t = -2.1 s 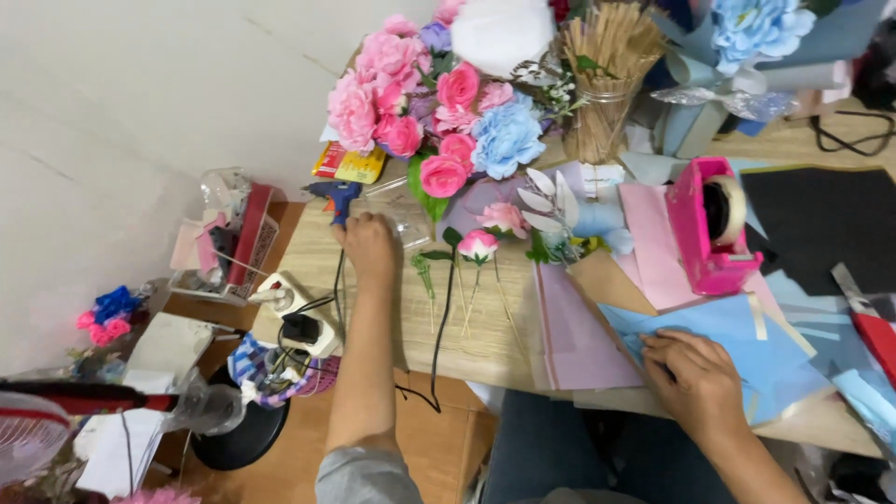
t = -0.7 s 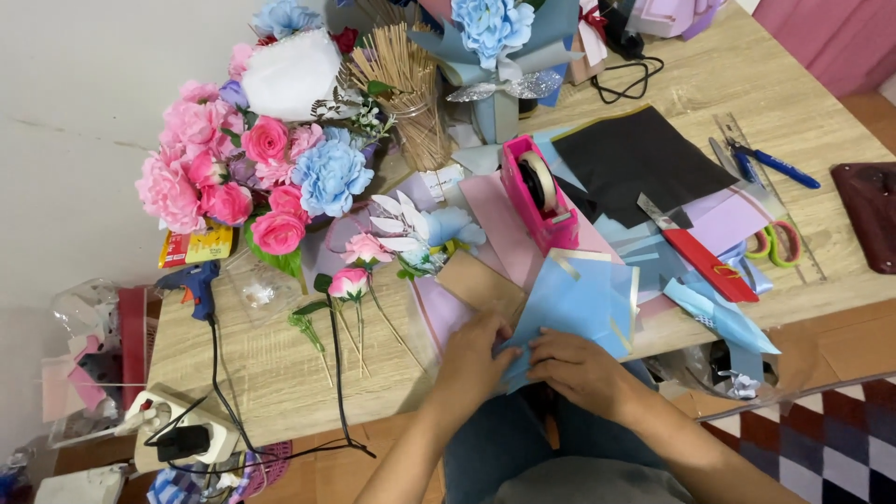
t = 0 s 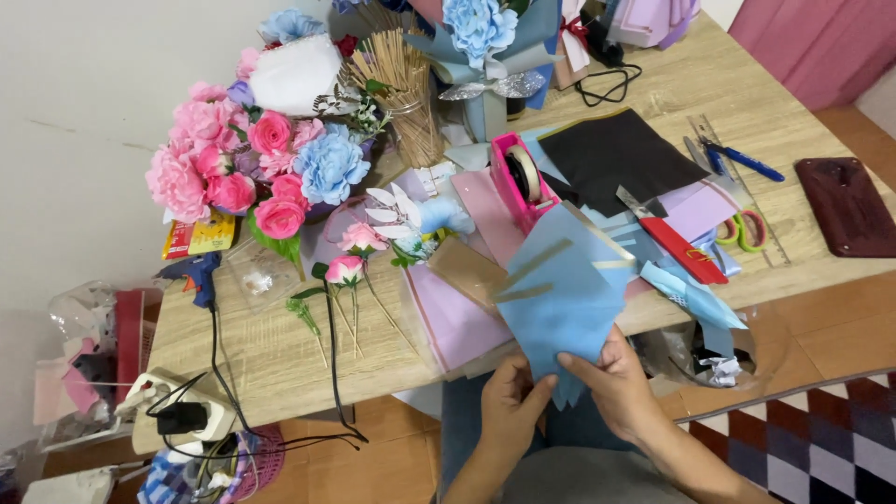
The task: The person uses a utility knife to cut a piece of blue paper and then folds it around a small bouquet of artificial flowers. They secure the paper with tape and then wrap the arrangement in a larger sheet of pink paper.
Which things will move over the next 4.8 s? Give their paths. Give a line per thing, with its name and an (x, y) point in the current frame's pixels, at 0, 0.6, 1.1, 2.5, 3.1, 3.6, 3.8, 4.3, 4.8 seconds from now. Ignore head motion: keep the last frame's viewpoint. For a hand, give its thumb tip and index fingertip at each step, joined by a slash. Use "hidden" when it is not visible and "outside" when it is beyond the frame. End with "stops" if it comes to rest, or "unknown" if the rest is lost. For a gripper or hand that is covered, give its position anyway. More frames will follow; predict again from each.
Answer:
folded blue wrapping paper with gold trim: (563, 294) (641, 83) (618, 165) stops
cardboard strip with blue artificial flower: (459, 260) (486, 281) (488, 277) (464, 307) (470, 307) (463, 297) (435, 263) (436, 281) (436, 281)
pink tape dispenser: (522, 179) (522, 179) (522, 179) (522, 179) (522, 179) (522, 179) (522, 179) (533, 176) (576, 143)
pink paper sheet: (487, 217) (487, 217) (487, 217) (487, 217) (487, 217) (487, 217) (487, 217) (487, 217) (491, 196)
left hand: (551, 374)/(545, 366) (519, 301)/(442, 281) (491, 297)/(423, 278) (462, 305)/(448, 291) (461, 302)/(440, 291) (467, 302)/(413, 284) (495, 300)/(447, 259) (533, 302)/(537, 286) (451, 251)/(455, 250)
right hand: (564, 354)/(574, 309) (661, 164)/(648, 108) (514, 311)/(507, 259) (706, 245)/(701, 224) (656, 168)/(675, 124) (657, 150)/(670, 95) (556, 224)/(572, 164) (545, 208)/(582, 140) (595, 180)/(646, 111)

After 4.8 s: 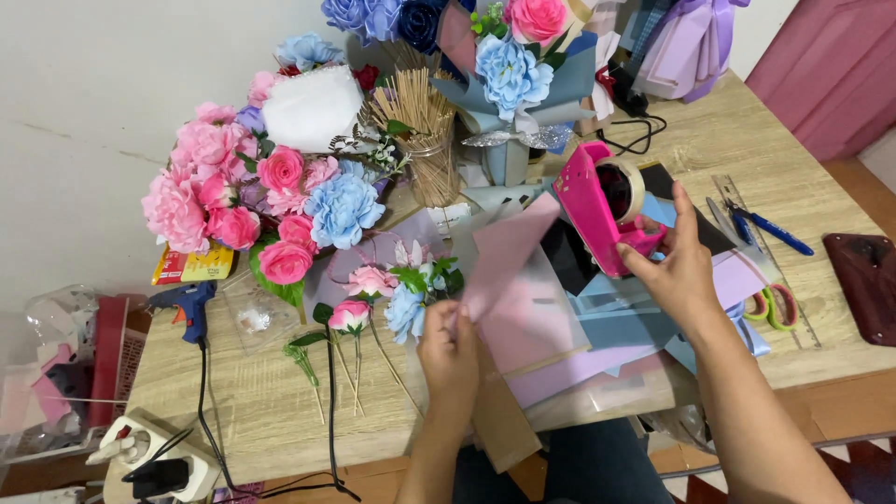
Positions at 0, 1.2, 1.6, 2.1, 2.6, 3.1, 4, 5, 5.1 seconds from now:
pink tape dispenser: (605, 210) (553, 210) (553, 210) (553, 210) (553, 210) (589, 226) (638, 198) (632, 261) (639, 269)
pink paper sheet: (510, 255) (644, 250) (563, 314) (536, 333) (539, 296) (524, 227) (584, 256) (517, 205) (543, 196)
left hand: (465, 314)/(469, 311) (510, 369)/(514, 372) (544, 407)/(553, 377) (553, 475)/(550, 468) (608, 441)/(599, 348) (467, 278)/(464, 225) (599, 313)/(618, 291) (498, 285)/(504, 243) (521, 296)/(537, 236)
right hand: (622, 250)/(680, 183) (677, 274)/(688, 234) (594, 317)/(588, 282) (552, 327)/(566, 271) (581, 305)/(590, 254) (580, 272)/(619, 221) (659, 226)/(693, 192) (645, 293)/(687, 243) (666, 303)/(703, 250)

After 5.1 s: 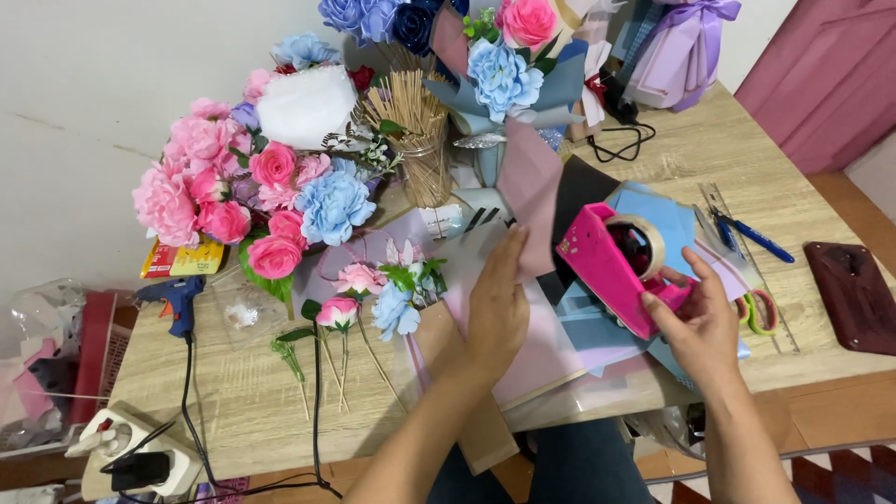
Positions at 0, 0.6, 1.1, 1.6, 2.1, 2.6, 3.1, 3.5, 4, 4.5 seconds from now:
cardboard strip with blue artificial flower: (437, 339) (437, 339) (437, 339) (437, 339) (437, 339) (426, 353) (543, 333) (534, 362) (500, 387) (485, 374)
pink tape dispenser: (622, 266) (612, 225) (598, 236) stops
pink paper sheet: (531, 193) (571, 252) (565, 258) stops
translucent wrapping sheet with gold edge: (539, 336) (539, 336) (526, 339) (581, 381) (454, 361) (285, 426) (346, 411) (426, 387) (365, 368) (338, 366)
left hand: (507, 291)/(523, 232) (594, 346)/(586, 302) (545, 442)/(544, 369) (549, 416)/(562, 387) (449, 369)/(447, 344) (303, 426)/(299, 394) (369, 385)/(380, 353) (422, 351)/(427, 330) (372, 408)/(365, 386) (382, 413)/(340, 390)
right hand: (647, 301)/(684, 249) (629, 261)/(671, 217) (583, 323)/(565, 297) (644, 380)/(608, 350) (512, 341)/(507, 316) (438, 412)/(427, 332) (557, 389)/(572, 303) (572, 424)/(553, 356) (554, 445)/(516, 395) (542, 422)/(499, 377)

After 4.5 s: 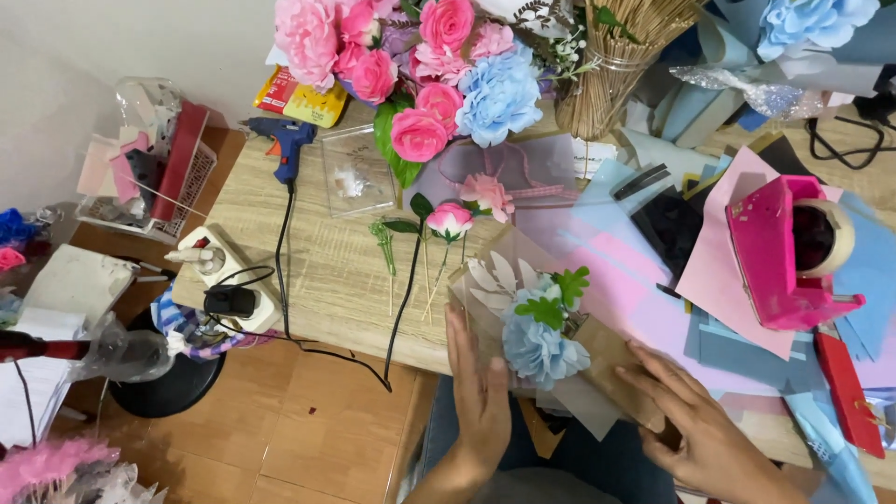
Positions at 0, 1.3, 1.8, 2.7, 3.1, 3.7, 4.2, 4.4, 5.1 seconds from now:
cardboard strip with blue artificial flower: (599, 357) (606, 362) (605, 361) (658, 297) (674, 300) stops
translucent wrapping sheet with gold edge: (511, 315) (513, 296) (512, 298) (559, 344) (566, 355) (574, 362) (562, 363) stops
left hand: (495, 361)/(450, 315) (598, 388)/(592, 404) (595, 391)/(595, 398) (571, 407)/(571, 425) (590, 430)/(596, 431) (542, 304)/(572, 276) (523, 287)/(528, 286) (512, 291)/(528, 285) (511, 292)/(518, 291)
right hand: (641, 429)/(617, 368) (628, 381)/(628, 319) (617, 387)/(619, 320) (646, 342)/(680, 282) (643, 358)/(660, 328) (631, 384)/(640, 350) (650, 364)/(645, 352) (650, 366)/(641, 357) (667, 391)/(671, 369)

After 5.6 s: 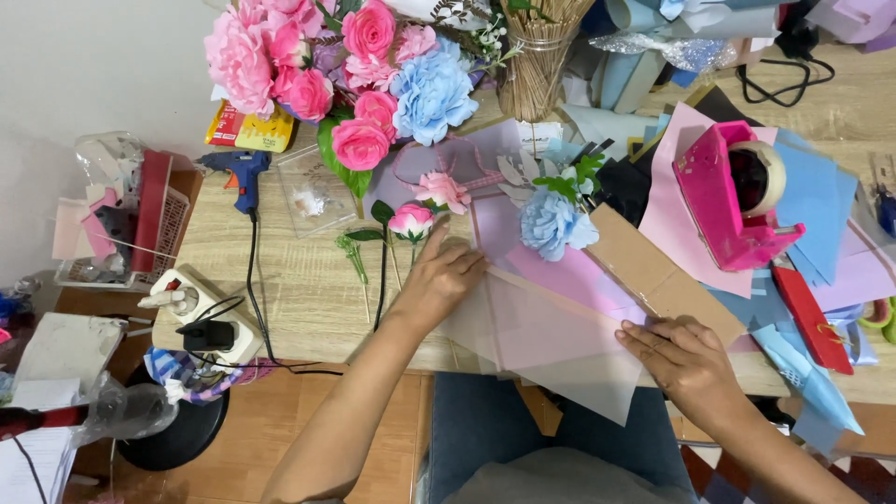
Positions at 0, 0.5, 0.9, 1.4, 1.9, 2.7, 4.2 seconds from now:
translucent wrapping sheet with gold edge: (543, 339) (559, 346) (543, 338) (543, 340) (582, 311) (538, 328) (531, 321)
left hand: (473, 263)/(485, 261) (493, 334)/(530, 287) (599, 370)/(580, 310) (591, 369)/(582, 310) (511, 287)/(518, 226) (455, 367)/(458, 358) (601, 423)/(588, 354)
right hand: (649, 353)/(650, 332) (648, 355)/(624, 340) (644, 356)/(623, 333) (635, 342)/(622, 324) (699, 330)/(697, 322) (635, 375)/(622, 357) (611, 337)/(619, 329)

